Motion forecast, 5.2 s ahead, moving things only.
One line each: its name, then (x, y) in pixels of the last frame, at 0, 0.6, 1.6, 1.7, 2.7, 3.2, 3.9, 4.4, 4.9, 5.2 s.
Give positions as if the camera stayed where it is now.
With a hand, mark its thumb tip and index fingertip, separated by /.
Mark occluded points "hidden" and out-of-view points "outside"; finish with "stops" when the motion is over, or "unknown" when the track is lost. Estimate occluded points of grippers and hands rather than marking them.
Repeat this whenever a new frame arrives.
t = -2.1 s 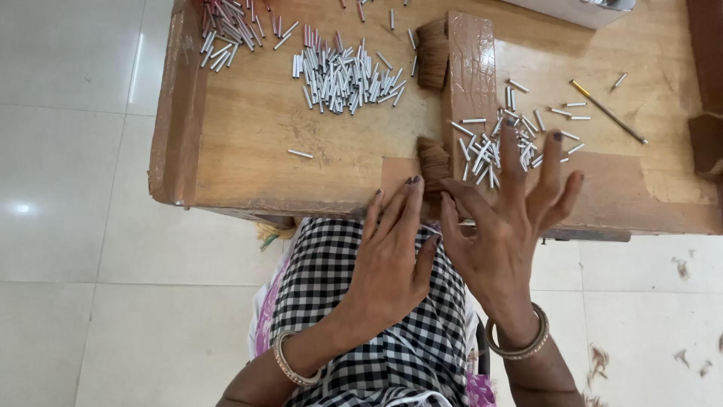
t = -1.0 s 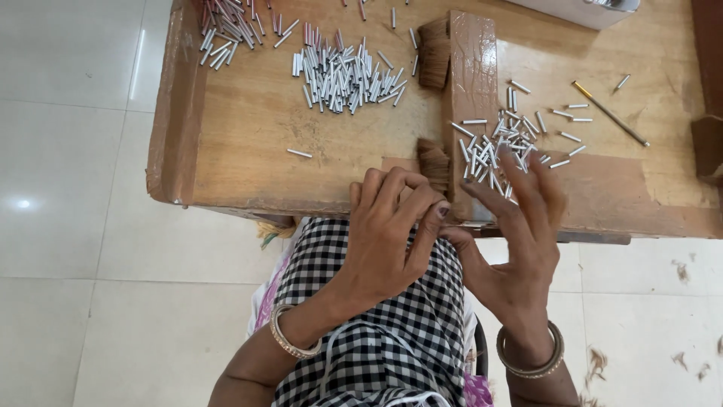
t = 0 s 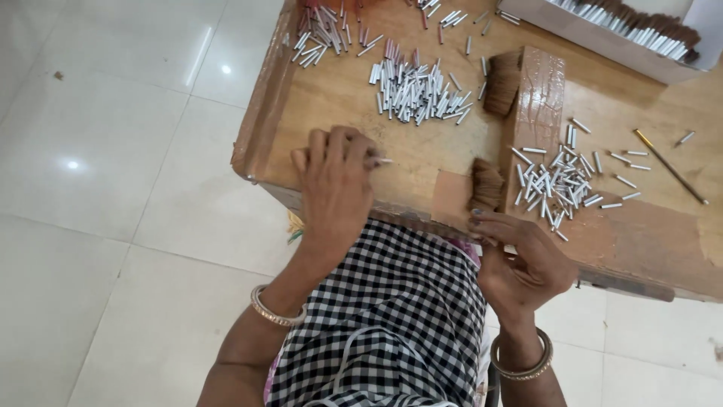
small silver tube: (382, 161) (463, 230) (458, 225) (459, 229) hidden hidden hidden hidden hidden hidden
left hand: (368, 162)/(369, 151) (448, 220)/(449, 214) (443, 213)/(443, 214) (443, 217)/(445, 219) (475, 211)/(480, 188) (499, 225)/(496, 208) (487, 240)/(481, 232) (431, 127)/(436, 123) (469, 227)/(480, 219) (465, 226)/(473, 223)
right hand: (494, 227)/(485, 220) (500, 232)/(490, 229) (486, 222)/(482, 218) (486, 225)/(479, 225) (488, 208)/(494, 204) (503, 233)/(516, 228) (509, 231)/(501, 223) (544, 240)/(540, 233) (509, 235)/(514, 233) (516, 232)/(509, 231)

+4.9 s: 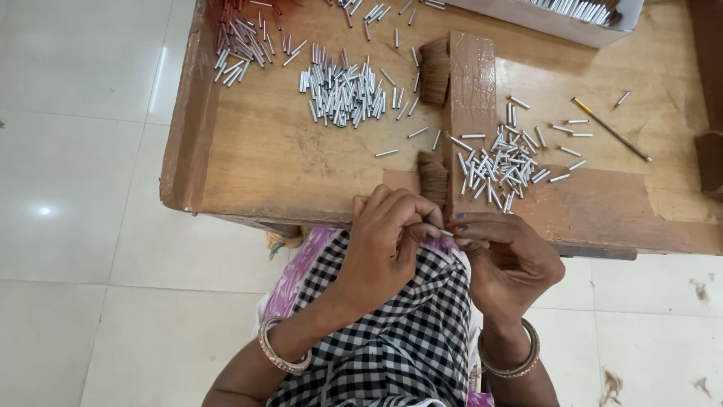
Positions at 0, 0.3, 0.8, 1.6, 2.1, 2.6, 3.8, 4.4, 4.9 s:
small silver tube: (444, 232) (438, 234) (424, 223) (406, 221) (389, 230) (394, 236) (392, 238) (387, 242) (344, 225)
small brown bristle tuft: hidden hidden hidden hidden (422, 231) (421, 233) (421, 236) (412, 237) (386, 205)
left hand: (424, 228)/(431, 219) (420, 227)/(425, 223) (411, 218)/(410, 213) (386, 223)/(389, 217) (407, 236)/(403, 228) (411, 247)/(405, 236) (407, 249)/(404, 238) (401, 251)/(397, 240) (358, 227)/(357, 222)
right hand: (464, 230)/(467, 228) (470, 225)/(461, 227) (451, 228)/(437, 220) (437, 238)/(440, 227) (454, 223)/(451, 208) (436, 222)/(425, 224) (457, 222)/(440, 209) (440, 233)/(418, 231) (415, 207)/(397, 194)

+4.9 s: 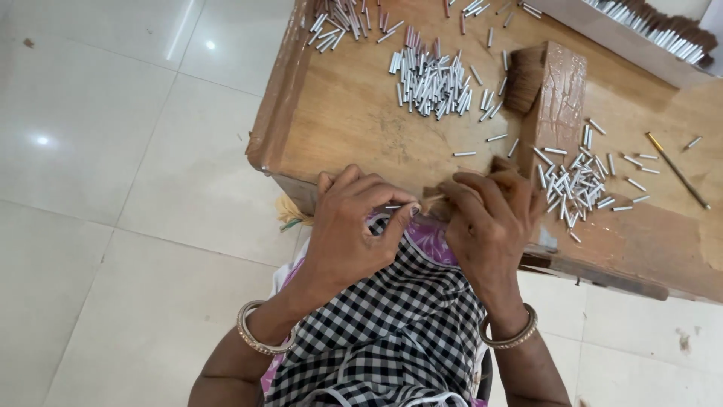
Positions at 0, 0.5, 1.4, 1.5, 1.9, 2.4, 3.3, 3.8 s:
brown taped block: (556, 142) (556, 142) (556, 142) (556, 142) (556, 142) (556, 142) (546, 142) (559, 115)
brown bristle bundle: (505, 168) (505, 168) (505, 168) (505, 168) (505, 168) (505, 168) (501, 184) (505, 182)
small silver tube: (395, 207) (396, 209) (406, 189) (413, 195) (419, 207) (439, 221) hidden hidden
small brown bristle tuft: (432, 193) (415, 176) stops
left hand: (411, 211)/(409, 206) (411, 212)/(408, 208) (378, 194)/(409, 171) (395, 194)/(406, 175) (408, 204)/(402, 207) (420, 221)/(412, 224) (474, 153)/(484, 113) (485, 141)/(504, 111)
right hand: (462, 200)/(450, 184) (447, 207)/(439, 195) (460, 206)/(438, 165) (448, 209)/(441, 168) (449, 210)/(441, 199) (465, 222)/(457, 216) (531, 160)/(531, 152) (505, 195)/(500, 183)

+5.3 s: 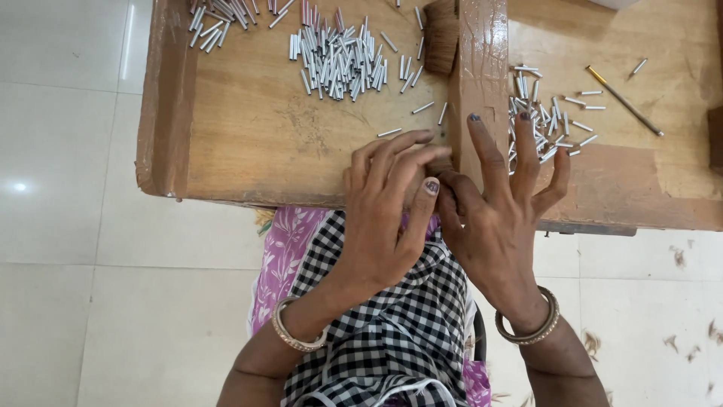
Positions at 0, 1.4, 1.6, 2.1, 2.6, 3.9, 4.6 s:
small silver tube: (389, 132) (389, 132) (389, 132) (453, 209) (449, 215) hidden hidden
left hand: (434, 185)/(442, 152) (447, 228)/(443, 218) (450, 232)/(444, 224) (436, 204)/(443, 198) (436, 206)/(432, 201) (421, 216)/(411, 167) (432, 191)/(432, 176)
right hand: (441, 191)/(446, 178) (476, 203)/(471, 205) (466, 219)/(462, 214) (478, 207)/(478, 206) (483, 208)/(476, 210) (519, 191)/(532, 183) (444, 191)/(450, 186)

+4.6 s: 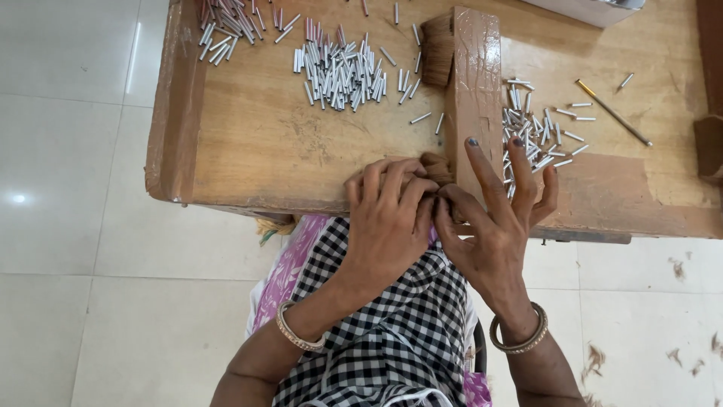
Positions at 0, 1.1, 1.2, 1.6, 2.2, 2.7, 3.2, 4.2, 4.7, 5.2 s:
small silver tube: (420, 118) (420, 118) (420, 118) (428, 139) (471, 232) (442, 223) (428, 221) (421, 241) (420, 235) (429, 236)
left hand: (429, 200)/(428, 186) (449, 232)/(442, 225) (454, 234)/(449, 225) (401, 145)/(402, 132) (439, 226)/(446, 218) (422, 210)/(425, 205) (406, 213)/(410, 208) (404, 229)/(413, 228) (393, 227)/(409, 228) (402, 230)/(413, 236)
right hand: (441, 200)/(447, 196) (461, 227)/(463, 220) (478, 219)/(473, 218) (502, 216)/(499, 213) (488, 222)/(485, 224) (464, 220)/(456, 216) (453, 214)/(450, 193) (444, 230)/(444, 228) (440, 231)/(443, 231) (434, 239)/(447, 219)

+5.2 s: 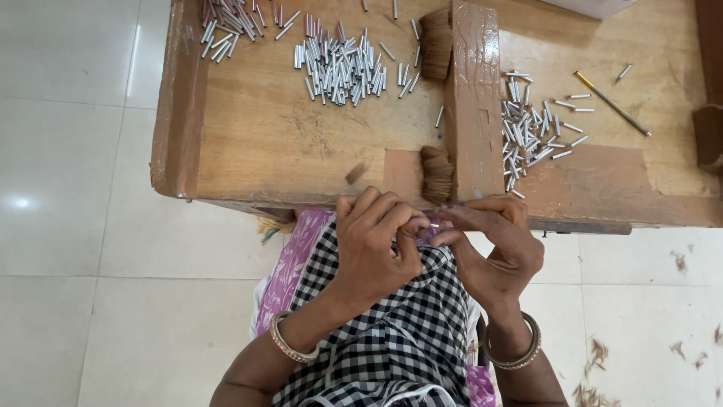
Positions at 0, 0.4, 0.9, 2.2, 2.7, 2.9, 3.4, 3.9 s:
small silver tube: (433, 225) (439, 237) (466, 214) (496, 155) stops
small silver tube: hidden hidden hidden hidden hidden hidden (423, 197) (436, 220)
left hand: (405, 222)/(415, 227) (413, 232)/(420, 241) (428, 226)/(416, 173) (455, 218)/(449, 207) (446, 221)/(444, 209) (379, 117)/(364, 100) (404, 189)/(406, 184) (409, 216)/(421, 210)
right hand: (436, 230)/(449, 210) (456, 232)/(449, 237) (445, 194)/(449, 188) (471, 207)/(471, 209) (474, 210)/(469, 211) (487, 206)/(474, 202) (465, 216)/(461, 212) (468, 213)/(464, 216)

